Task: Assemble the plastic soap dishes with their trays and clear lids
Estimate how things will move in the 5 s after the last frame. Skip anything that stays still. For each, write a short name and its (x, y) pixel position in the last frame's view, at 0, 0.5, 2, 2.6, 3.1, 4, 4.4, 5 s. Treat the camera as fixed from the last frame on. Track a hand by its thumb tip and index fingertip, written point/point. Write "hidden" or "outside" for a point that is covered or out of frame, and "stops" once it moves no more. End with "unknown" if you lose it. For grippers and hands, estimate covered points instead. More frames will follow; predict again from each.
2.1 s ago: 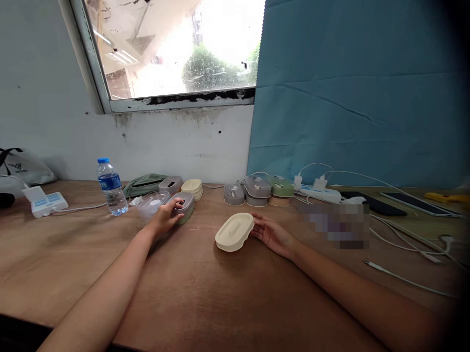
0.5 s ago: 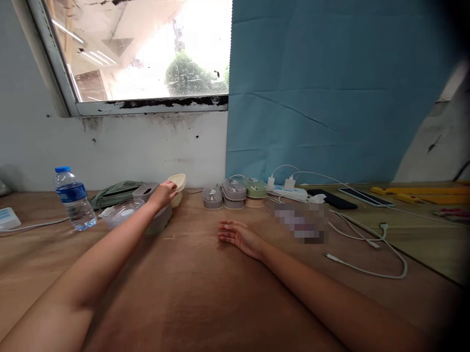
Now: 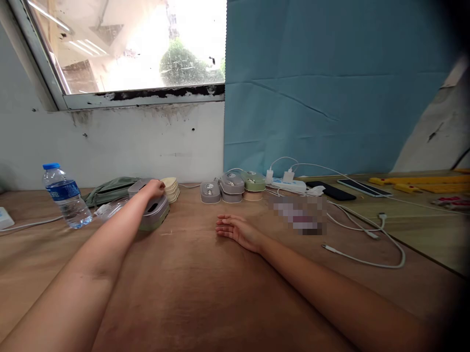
clear soap dish lid: (210, 188) (210, 188) (198, 213) (193, 225) (194, 201) (186, 196) stops
grey slotted soap tray: (210, 195) (210, 195) (217, 237) (219, 244) (217, 245) (217, 244) (218, 242) (169, 192)
cream soap dish base: hidden hidden (214, 257) (217, 265) (216, 267) (216, 266) (219, 262) (217, 247)
left hand: (163, 192)/(166, 191) (194, 191)/(194, 181) (188, 217)/(189, 218) (187, 226)/(184, 215) (193, 211)/(195, 205) (199, 219)/(202, 214) (206, 265)/(212, 251) (169, 215)/(171, 205)
right hand: (223, 222)/(221, 216) (223, 222)/(221, 217) (222, 224)/(219, 214) (219, 230)/(214, 224) (219, 231)/(215, 224) (220, 229)/(215, 224) (223, 220)/(216, 216) (227, 215)/(222, 203)

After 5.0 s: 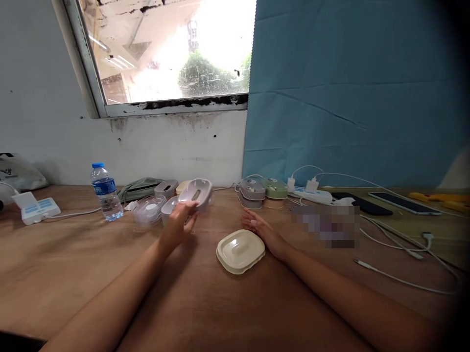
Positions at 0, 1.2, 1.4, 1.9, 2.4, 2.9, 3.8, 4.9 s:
grey slotted soap tray: (195, 194) (178, 200) (178, 200) (178, 200) (178, 200) (174, 201) stops
cream soap dish base: (240, 250) (240, 250) (239, 251) (239, 252) (239, 251) (243, 250) (200, 214) (201, 213)
left hand: (197, 215)/(199, 206) (176, 212)/(179, 204) (177, 212)/(179, 204) (176, 212)/(177, 204) (177, 212)/(179, 203) (234, 273)/(244, 269) (206, 226)/(209, 222) (203, 225)/(205, 219)
right hand: (251, 219)/(244, 208) (243, 231)/(237, 222) (242, 234)/(236, 226) (242, 235)/(237, 227) (242, 235)/(238, 228) (243, 231)/(239, 224) (250, 223)/(246, 219) (245, 197)/(251, 186)

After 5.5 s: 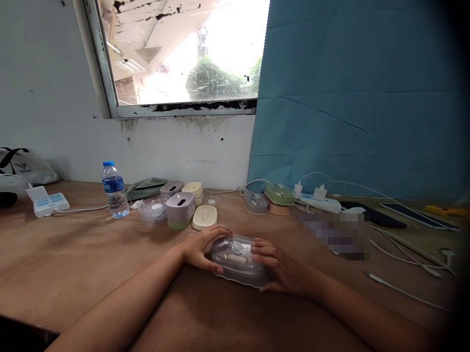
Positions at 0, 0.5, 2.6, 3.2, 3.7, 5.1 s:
clear soap dish lid: (238, 255) (240, 253) (211, 198) stops
grey slotted soap tray: (238, 264) (240, 263) (236, 257) (235, 248) (240, 248) (251, 216)
cream soap dish base: (238, 281) (240, 278) (238, 278) (235, 266) (239, 266) (234, 250)
left hand: (222, 274)/(233, 238) (236, 259)/(235, 231) (227, 281)/(235, 239) (227, 266)/(228, 230) (227, 269)/(230, 229) (220, 269)/(227, 236)
right hand: (263, 289)/(253, 258) (262, 268)/(249, 241) (215, 198)/(215, 195) (251, 275)/(232, 228) (253, 272)/(239, 228) (249, 229)/(253, 219)

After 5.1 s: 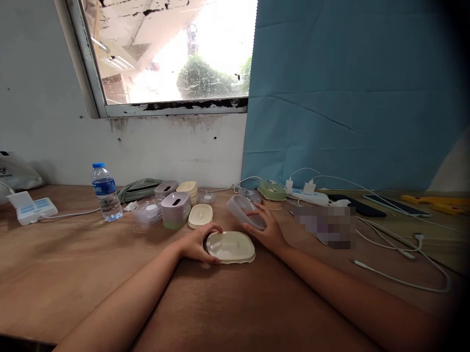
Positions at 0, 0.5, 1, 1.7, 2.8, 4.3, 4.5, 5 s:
grey slotted soap tray: (245, 212) (224, 202) (223, 198) stops
cream soap dish base: (230, 246) (231, 250) (229, 249) (221, 216) (202, 211) (207, 211) (203, 205) (204, 209)
left hand: (217, 265)/(223, 233) (222, 279)/(226, 258) (219, 269)/(226, 260) (227, 238)/(229, 240) (209, 226)/(211, 218) (208, 221)/(208, 216) (206, 217)/(201, 213) (207, 221)/(204, 216)
right hand: (245, 225)/(248, 215) (217, 209)/(228, 207) (218, 206)/(220, 202) (230, 178)/(231, 179) (223, 225)/(223, 224) (236, 217)/(231, 208) (213, 231)/(207, 223) (214, 232)/(206, 228)

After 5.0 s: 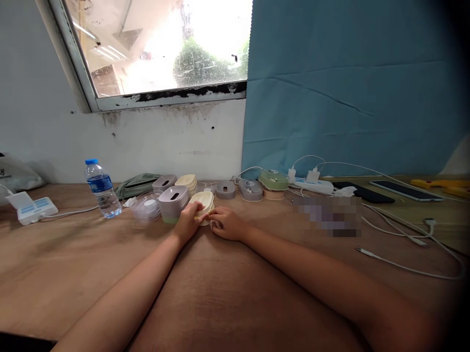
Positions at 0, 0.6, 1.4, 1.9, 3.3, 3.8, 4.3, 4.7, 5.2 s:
clear soap dish lid: (250, 187) (250, 187) (247, 187) (250, 193) (255, 224) (224, 184) (207, 186) stops
grey slotted soap tray: (250, 194) (250, 194) (245, 193) (248, 199) (244, 246) (242, 247) stops
left hand: (207, 214)/(203, 210) (210, 221)/(209, 214) (208, 224)/(207, 218) (206, 221)/(207, 215) (227, 266)/(227, 215) (223, 268)/(229, 221) stops
right hand: (214, 225)/(206, 222) (235, 201)/(233, 205) (244, 201)/(246, 187) (246, 210)/(248, 192) (264, 240)/(255, 214) (231, 178)/(230, 180) (207, 181)/(209, 180) (209, 187)/(210, 186) (215, 191)/(213, 185)

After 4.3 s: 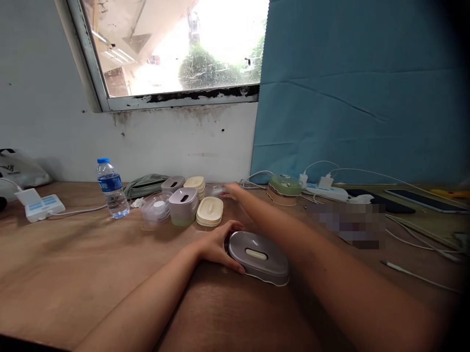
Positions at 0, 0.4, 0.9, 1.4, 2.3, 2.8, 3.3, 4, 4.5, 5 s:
grey slotted soap tray: (258, 256) (258, 256) (258, 255) (259, 251) (262, 245) (260, 189) (235, 180) (233, 187) stops
cream soap dish base: (259, 279) (259, 278) (259, 277) (259, 271) (260, 266) (258, 253) (251, 258) (251, 259) (251, 257) (248, 219)
left hand: (241, 275)/(245, 228) (241, 275)/(245, 229) (239, 274)/(244, 228) (240, 273)/(243, 225) (246, 270)/(243, 224) (239, 272)/(240, 229) (230, 273)/(237, 233) (230, 272)/(238, 232) (231, 272)/(237, 233) (226, 229)/(226, 221)
right hand: (218, 184)/(219, 183) (219, 190)/(220, 189) (226, 194)/(223, 187) (274, 271)/(256, 229) (276, 276)/(259, 230) (254, 200)/(257, 193) (226, 190)/(238, 183) (232, 194)/(234, 190) (230, 195)/(232, 183) (280, 209)/(262, 214)

